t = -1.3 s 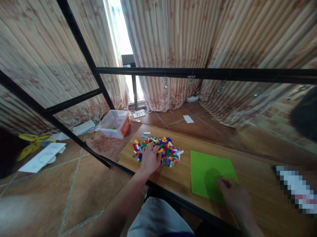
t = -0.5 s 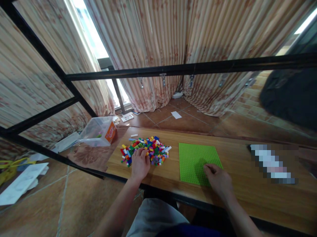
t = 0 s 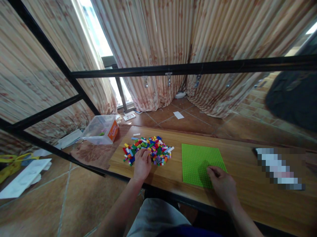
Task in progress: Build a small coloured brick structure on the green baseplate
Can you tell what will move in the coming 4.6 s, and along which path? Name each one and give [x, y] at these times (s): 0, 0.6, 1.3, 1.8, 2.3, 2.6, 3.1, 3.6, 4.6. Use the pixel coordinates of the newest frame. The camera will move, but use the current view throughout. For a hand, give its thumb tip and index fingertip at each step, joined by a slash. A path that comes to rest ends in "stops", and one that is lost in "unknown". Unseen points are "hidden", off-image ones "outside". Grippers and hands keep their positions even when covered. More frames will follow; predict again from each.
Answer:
yellow brick: hidden [175, 179] [191, 183] [209, 162] [211, 163] [211, 163] [209, 163] [208, 164] [206, 166]
grey brick: hidden hidden hidden [174, 165] [195, 154] [193, 154] stops
left hand: [147, 155]/[151, 153] [176, 180]/[174, 180] [156, 163]/[160, 160] [172, 167]/[175, 165] [194, 154]/[195, 155] [190, 153]/[193, 154] [189, 156]/[194, 149] [186, 156]/[189, 145] [190, 157]/[193, 153]
right hand: [209, 169]/[208, 169] [175, 187]/[171, 180] [193, 189]/[191, 183] [208, 167]/[206, 163] [208, 168]/[206, 163] [207, 168]/[204, 163] [206, 166]/[204, 160] [195, 154]/[192, 153] [195, 155]/[192, 155]

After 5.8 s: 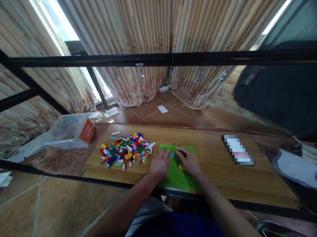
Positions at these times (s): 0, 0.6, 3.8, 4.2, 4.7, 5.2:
small orange brick: hidden hidden [114, 159] [149, 168] [147, 170] [119, 171]
blue brick: hidden hidden [119, 159] [154, 169] [157, 172] [153, 159]
left hand: [168, 159]/[170, 151] [168, 162]/[173, 154] [115, 160]/[116, 159] [150, 170]/[152, 167] [149, 172]/[150, 171] [120, 173]/[122, 172]
right hand: [178, 153]/[175, 150] [176, 153]/[175, 156] [188, 170]/[189, 166] [169, 173]/[168, 161] [154, 175]/[153, 167] [152, 163]/[151, 155]

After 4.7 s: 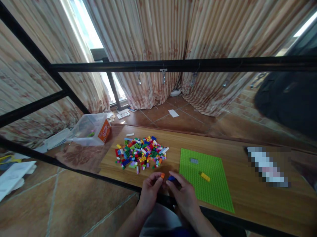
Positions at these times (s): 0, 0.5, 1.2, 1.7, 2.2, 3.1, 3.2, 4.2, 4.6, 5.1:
yellow brick: [205, 176] [205, 176] [205, 176] [205, 176] [205, 176] [205, 176] [205, 176] [205, 174] [205, 163] [205, 162]
small orange brick: [162, 175] [132, 173] [162, 175] [210, 161] [200, 161] [198, 160] [197, 160] hidden hidden hidden
blue brick: [171, 178] [166, 164] [163, 160] stops
left hand: [164, 178]/[164, 177] [134, 175]/[136, 174] [162, 178]/[166, 174] [191, 166]/[195, 156] [193, 162]/[196, 161] [194, 162]/[196, 161] [194, 162]/[197, 161] [198, 167]/[201, 162] stops
right hand: [168, 181]/[167, 172] [166, 168]/[164, 160] [165, 177]/[164, 169] [209, 162]/[206, 160] [201, 162]/[198, 161] [199, 162]/[197, 162] [199, 161]/[197, 164] [204, 176]/[203, 172] [205, 162]/[202, 161] [204, 163]/[200, 162]

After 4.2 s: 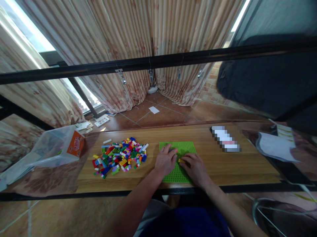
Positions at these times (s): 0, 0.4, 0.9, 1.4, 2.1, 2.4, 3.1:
yellow brick: [181, 161] [181, 150] stops
left hand: [175, 156]/[177, 150] [175, 155]/[177, 150] [175, 155]/[178, 149] [174, 157]/[178, 151] [170, 153]/[172, 141] [167, 153]/[167, 141] [167, 153]/[165, 141]
right hand: [181, 162]/[180, 159] [181, 150]/[179, 150] [180, 151]/[178, 151] [180, 151]/[178, 152] [185, 135]/[182, 137] [172, 127]/[169, 126] [176, 123]/[173, 121]

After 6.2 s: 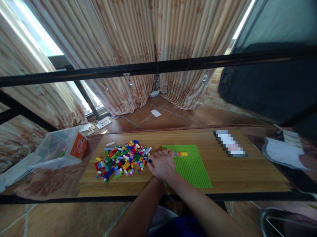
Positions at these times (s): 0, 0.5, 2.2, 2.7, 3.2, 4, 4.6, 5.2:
blue brick: [150, 161] [182, 163] hidden hidden [196, 170] [186, 164] [174, 166] [173, 162]
right hand: [149, 162]/[151, 161] [186, 159]/[178, 161] unknown

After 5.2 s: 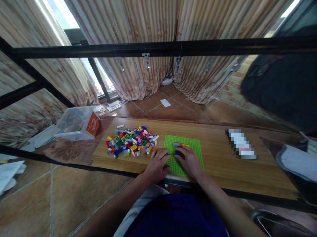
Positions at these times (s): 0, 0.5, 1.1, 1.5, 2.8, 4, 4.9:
blue brick: [177, 152] [175, 151] [175, 151] [175, 153] [175, 150] [176, 151] [172, 149]
left hand: [170, 170]/[173, 158] [171, 171]/[172, 158] [171, 171]/[172, 158] [171, 171]/[172, 158] [170, 145]/[171, 149] [166, 147]/[168, 144] [167, 150]/[170, 141]

